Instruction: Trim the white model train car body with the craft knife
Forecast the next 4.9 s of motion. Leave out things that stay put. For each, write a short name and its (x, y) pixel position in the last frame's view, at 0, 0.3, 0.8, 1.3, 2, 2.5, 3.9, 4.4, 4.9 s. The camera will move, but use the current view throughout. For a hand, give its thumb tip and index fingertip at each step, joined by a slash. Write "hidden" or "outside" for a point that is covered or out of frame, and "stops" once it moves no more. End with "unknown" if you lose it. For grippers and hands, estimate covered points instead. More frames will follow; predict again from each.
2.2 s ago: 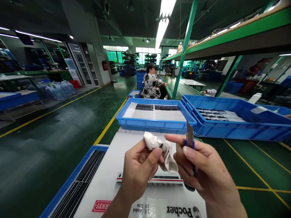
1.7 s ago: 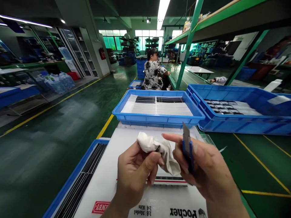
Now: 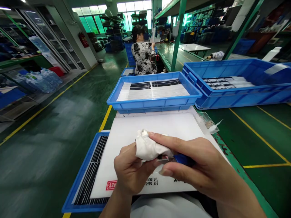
left hand: (163, 160)/(162, 154) (163, 160)/(163, 157) (166, 164)/(161, 153) (164, 159)/(162, 150) (155, 155)/(154, 147) (155, 156)/(154, 151) (159, 161)/(155, 154) (160, 162)/(155, 155) (162, 161)/(157, 151)
right hand: (161, 168)/(148, 136) (161, 171)/(148, 137) (163, 168)/(150, 140) (168, 164)/(155, 136) (163, 162)/(153, 135) (163, 163)/(153, 137) (161, 167)/(150, 140) (161, 172)/(149, 142) (160, 167)/(149, 141)

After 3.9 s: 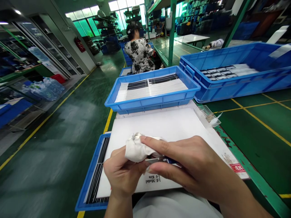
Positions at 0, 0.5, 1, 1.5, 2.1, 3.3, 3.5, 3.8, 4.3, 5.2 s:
blue craft knife: (167, 160) (166, 163) (166, 161) (165, 161) (163, 162) (167, 166) (168, 168) (171, 168) (169, 166) (165, 170)
white cloth: (138, 149) (138, 150) (138, 150) (137, 150) (135, 151) (135, 154) (135, 154) (137, 154) (137, 154) (135, 157)
left hand: (153, 160)/(148, 154) (153, 161)/(148, 154) (155, 160)/(149, 151) (156, 161)/(150, 153) (154, 164)/(148, 154) (151, 166)/(145, 159) (152, 168)/(146, 158) (157, 169)/(149, 161) (157, 166)/(149, 158) (154, 180)/(151, 159)
right hand: (152, 167)/(141, 140) (151, 172)/(141, 143) (151, 167)/(140, 141) (150, 170)/(140, 142) (148, 168)/(138, 142) (149, 176)/(138, 148) (150, 181)/(139, 149) (154, 179)/(141, 149) (154, 174)/(139, 147) (152, 177)/(137, 150)

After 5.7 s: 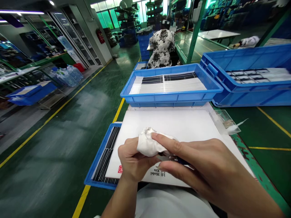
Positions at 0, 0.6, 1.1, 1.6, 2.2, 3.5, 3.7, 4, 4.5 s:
left hand: (168, 165)/(162, 145) (170, 161)/(163, 147) (168, 156)/(162, 144) (169, 162)/(161, 146) (165, 160)/(159, 146) (156, 165)/(157, 148) (154, 165)/(156, 148) (166, 166)/(159, 147) (165, 165)/(161, 149)
right hand: (165, 164)/(152, 139) (164, 165)/(152, 138) (164, 160)/(152, 136) (163, 163)/(151, 137) (161, 163)/(149, 139) (162, 169)/(148, 142) stops

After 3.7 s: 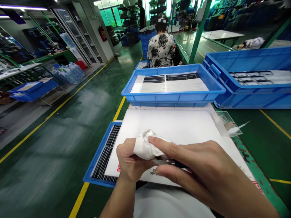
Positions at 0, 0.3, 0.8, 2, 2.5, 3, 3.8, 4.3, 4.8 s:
blue craft knife: (176, 163) (175, 162) (175, 162) (176, 168) (176, 169) (175, 168) (174, 166) (174, 165) (190, 154)
white cloth: (146, 146) (147, 146) (147, 146) (145, 149) (144, 151) (143, 151) (142, 150) (143, 150) (154, 144)
left hand: (154, 165)/(156, 148) (166, 166)/(160, 147) (166, 165)/(161, 149) (155, 164)/(156, 152) (161, 167)/(156, 152) (158, 170)/(153, 152) (154, 165)/(152, 151) (158, 162)/(150, 151) (151, 151)/(159, 156)
right hand: (162, 168)/(148, 140) (163, 168)/(150, 142) (162, 168)/(148, 141) (159, 175)/(148, 148) (158, 174)/(147, 151) (156, 174)/(145, 151) (155, 171)/(144, 149) (154, 170)/(144, 152) (165, 159)/(157, 133)

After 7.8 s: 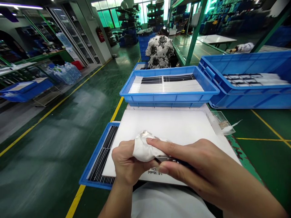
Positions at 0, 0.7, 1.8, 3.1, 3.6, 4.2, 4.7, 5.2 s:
blue craft knife: (178, 161) (178, 160) (175, 160) (171, 147) (205, 151) (206, 156) (205, 153) (213, 163)
white cloth: (145, 148) (147, 147) (145, 147) (158, 140) (170, 145) (177, 153) (175, 155) (166, 143)
long black plastic strip: (157, 160) (158, 159) (156, 159) (152, 160) (156, 155) (157, 167) (155, 158) (151, 153)
left hand: (164, 166)/(155, 155) (165, 165)/(155, 156) (162, 164)/(152, 156) (161, 147)/(165, 151) (155, 134)/(166, 153) (166, 146)/(178, 155) (155, 136)/(168, 163) (147, 134)/(161, 158)
right hand: (160, 164)/(145, 146) (161, 161)/(146, 145) (157, 163)/(141, 143) (164, 143)/(151, 130) (191, 146)/(169, 131) (186, 154)/(168, 125) (189, 148)/(166, 130) (195, 163)/(187, 131)

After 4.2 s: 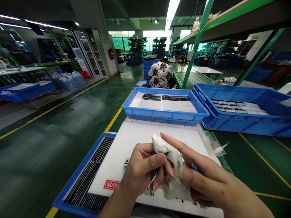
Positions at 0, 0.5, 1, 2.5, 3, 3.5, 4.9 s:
blue craft knife: (195, 168) (195, 166) (200, 173) (207, 138) (202, 137) (203, 135) hidden
white cloth: (172, 163) (170, 163) (163, 153) (171, 150) (169, 151) (172, 152) (189, 124)
long black plastic strip: (155, 173) (154, 165) (151, 160) (160, 167) (158, 163) (160, 164) (168, 146)
left hand: (163, 155)/(172, 165) (155, 146)/(164, 170) (148, 144)/(159, 164) (163, 140)/(177, 167) (157, 137)/(175, 161) (164, 139)/(178, 161) (177, 115)/(185, 140)
right hand: (179, 163)/(165, 139) (182, 160)/(163, 144) (186, 173)/(181, 144) (169, 137)/(165, 136) (169, 135)/(164, 137) (173, 130)/(170, 140) unknown

